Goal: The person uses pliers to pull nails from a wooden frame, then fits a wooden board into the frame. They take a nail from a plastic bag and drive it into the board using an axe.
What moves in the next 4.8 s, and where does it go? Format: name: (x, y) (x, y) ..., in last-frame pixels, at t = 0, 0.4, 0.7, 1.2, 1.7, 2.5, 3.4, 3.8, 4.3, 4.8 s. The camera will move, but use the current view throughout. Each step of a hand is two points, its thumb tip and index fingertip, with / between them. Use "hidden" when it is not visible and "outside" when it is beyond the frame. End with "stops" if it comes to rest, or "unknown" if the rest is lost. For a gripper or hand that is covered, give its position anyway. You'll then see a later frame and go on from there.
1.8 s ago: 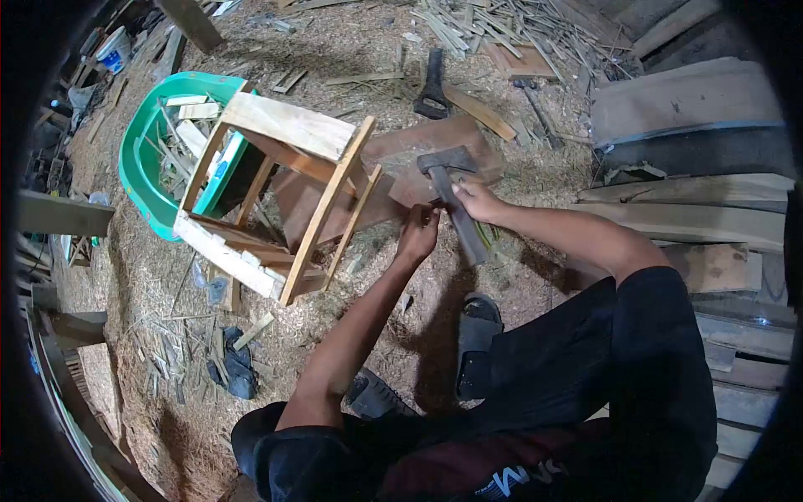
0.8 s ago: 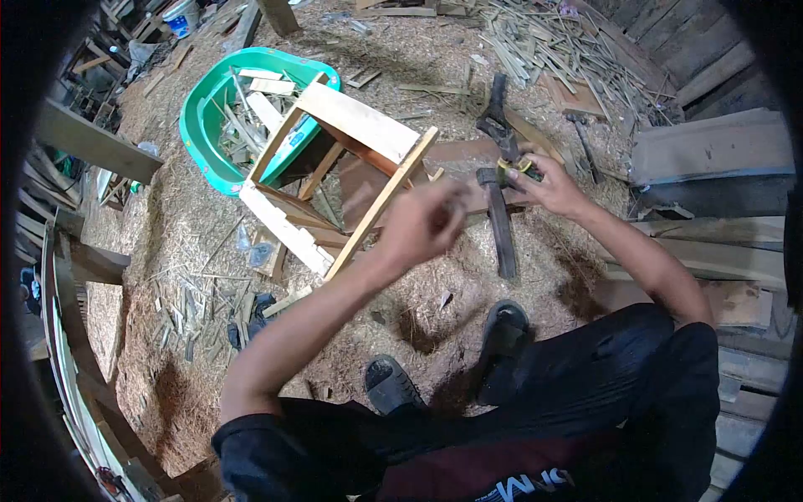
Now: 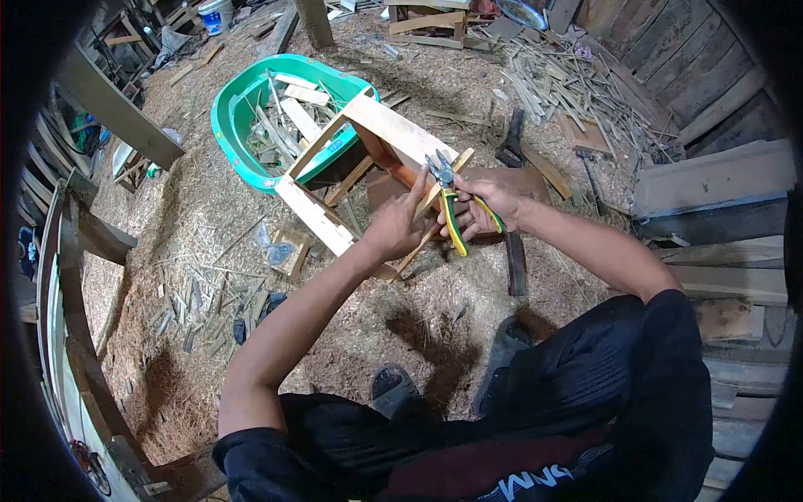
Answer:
yellow and green pliers: (454, 195) (455, 190) (459, 184) (453, 184) (461, 180) (497, 174) (492, 243) (490, 245) (488, 251) (474, 263)
flat light wooden board: (397, 131) (397, 131) (397, 131) (397, 131) (397, 131) (397, 131) (396, 128) (401, 133) (362, 97) (313, 197)
left hand: (423, 223)/(420, 165) (422, 215)/(421, 206) (429, 213)/(413, 161) (432, 212)/(409, 150) (438, 210)/(413, 149) (446, 203)/(413, 149) (437, 152)/(448, 131) (431, 167)/(445, 133) (394, 93)/(387, 62) (254, 158)/(298, 146)
right hand: (455, 177)/(452, 206) (445, 211)/(450, 210) (455, 202)/(459, 197) (457, 211)/(473, 185) (474, 203)/(482, 188) (486, 190)/(474, 175) (501, 252)/(500, 245) (501, 255)/(498, 247) (492, 265)/(495, 255) (480, 270)/(475, 256)

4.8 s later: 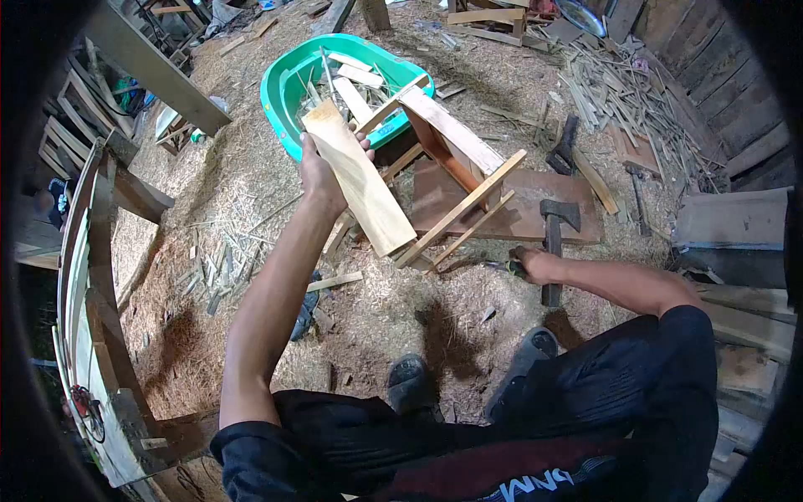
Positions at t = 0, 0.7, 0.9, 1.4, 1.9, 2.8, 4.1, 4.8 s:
yellow and green pliers: (512, 266) (520, 288) (520, 288) hidden hidden (535, 264) (575, 176) (431, 101)
flat light wooden board: (359, 178) (391, 171) (396, 170) (411, 172) (418, 195) (507, 272) (451, 183) (404, 163)
left hand: (302, 134)/(348, 126) (327, 123)/(381, 114) (332, 120)/(390, 112) (351, 123)/(400, 115) (390, 124)/(441, 155) (534, 244)/(516, 249) (495, 159)/(480, 155) (402, 107)/(411, 112)
right hand: (517, 274)/(514, 259) (446, 241)/(437, 243) (452, 240)/(443, 241) (466, 244)/(457, 243) (480, 252)/(470, 254) (540, 277)/(538, 269) (574, 175)/(564, 182) (435, 102)/(429, 112)

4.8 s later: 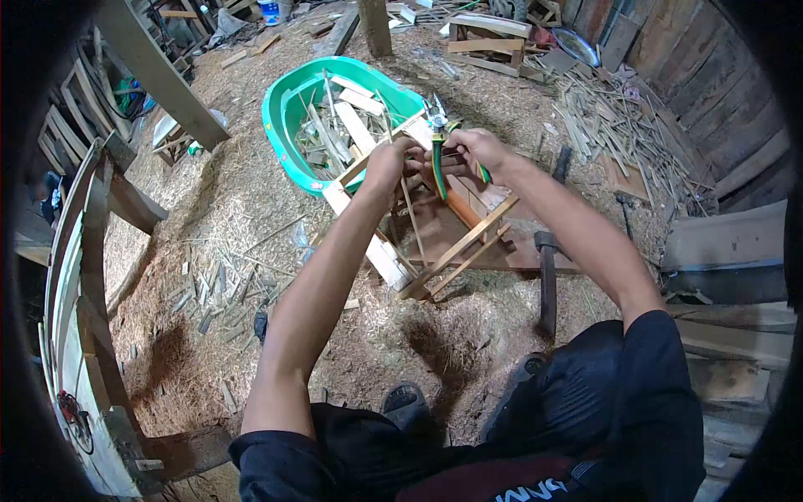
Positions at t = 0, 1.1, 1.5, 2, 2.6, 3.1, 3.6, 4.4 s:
yellow and green pliers: (444, 138) (412, 141) (412, 137) (410, 136) (414, 140) stops
flat light wooden board: (408, 195) (382, 197) (383, 173) (402, 190) (411, 181) stops
left hand: (411, 140)/(418, 145) (379, 153)/(376, 164) (385, 141)/(375, 147) (396, 163)/(406, 162) (396, 147)/(407, 148) (394, 144)/(412, 146) (388, 142)/(410, 140) (395, 144)/(410, 140)
right hand: (443, 137)/(437, 147) (410, 139)/(426, 146) (417, 136)/(440, 136) (413, 139)/(434, 132) (416, 148)/(433, 132) (414, 168)/(434, 133) (421, 151)/(437, 147) (420, 148)/(431, 142)

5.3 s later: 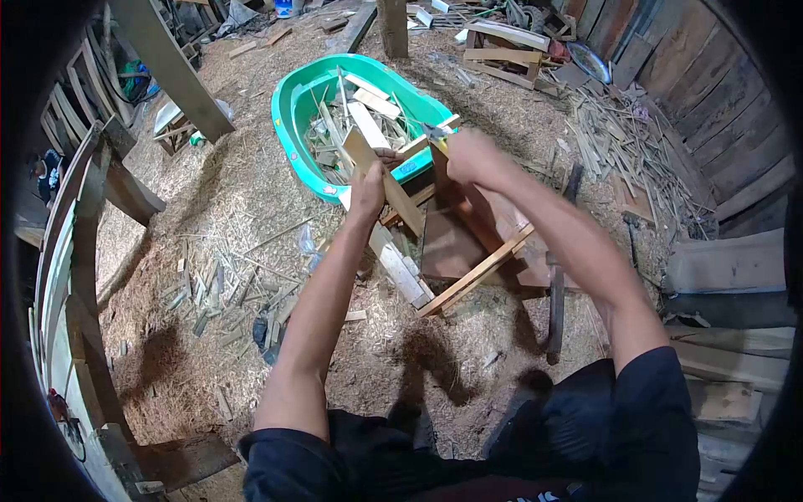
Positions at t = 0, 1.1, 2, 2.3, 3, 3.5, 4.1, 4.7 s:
yellow and green pliers: (440, 142) (486, 126) (588, 291) (581, 295) (588, 311) stops
flat light wooden board: (386, 183) (386, 184) (560, 317) (561, 306) (581, 246) (592, 154) (644, 142) (543, 236)
slatted wooden frame: (434, 221) (434, 221) (434, 221) (434, 221) (434, 221) (433, 219) (503, 195) (513, 234)
left hand: (379, 164)/(393, 154) (391, 148)/(395, 141) (563, 294)/(563, 291) (556, 281)/(556, 282) (562, 244)/(553, 230) (506, 194)/(487, 186) (535, 270)/(549, 236) (465, 260)/(479, 205)
right hand: (457, 166)/(461, 159) (497, 148)/(480, 135) (581, 297)/(585, 290) (575, 301)/(582, 291) (589, 241)/(586, 240) (604, 145)/(602, 142) (657, 158)/(654, 140) (548, 261)/(546, 216)

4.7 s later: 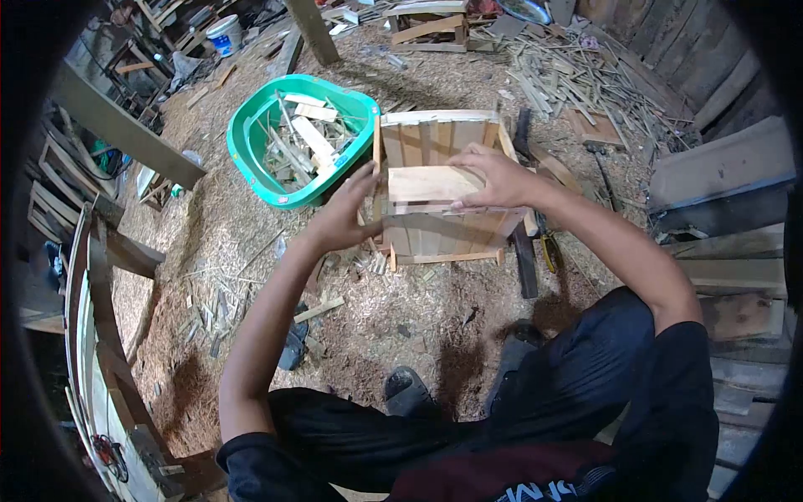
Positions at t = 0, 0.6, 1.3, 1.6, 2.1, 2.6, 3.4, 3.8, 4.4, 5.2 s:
flat light wooden board: (449, 183) (437, 199) (451, 199) (459, 202) (457, 204) (459, 190) (456, 205) stops
left hand: (384, 225)/(382, 174) (392, 222)/(390, 186) (389, 226)/(383, 187) (389, 228)/(384, 189) (388, 229)/(386, 189) (379, 176)/(380, 190) (387, 230)/(390, 189) stops
right hand: (458, 205)/(450, 164) (448, 221)/(443, 183) (514, 211)/(506, 175) (517, 220)/(508, 172) (518, 221)/(506, 178) (520, 173)/(514, 165) (517, 225)/(513, 188) (513, 223)/(510, 188) (522, 227)/(513, 185) (519, 228)/(515, 191)

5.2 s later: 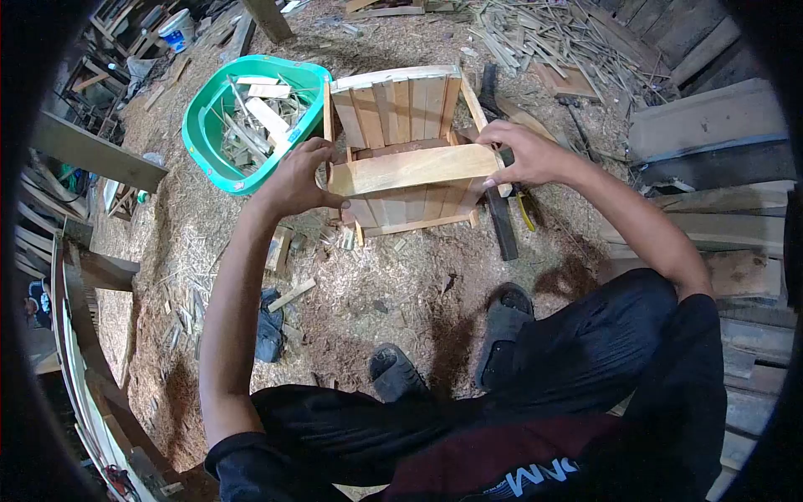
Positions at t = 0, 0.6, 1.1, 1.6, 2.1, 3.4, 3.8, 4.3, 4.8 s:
flat light wooden board: (414, 168) (414, 169) (414, 169) (413, 170) (412, 169) (416, 167) (398, 170) stops
right hand: (489, 185)/(482, 145) (490, 187)/(482, 146) (490, 188)/(483, 146) (490, 193)/(485, 150) (488, 186)/(484, 148) (485, 155)/(484, 122) (509, 128)/(506, 114) (430, 150)/(426, 134) (273, 265)/(274, 260)

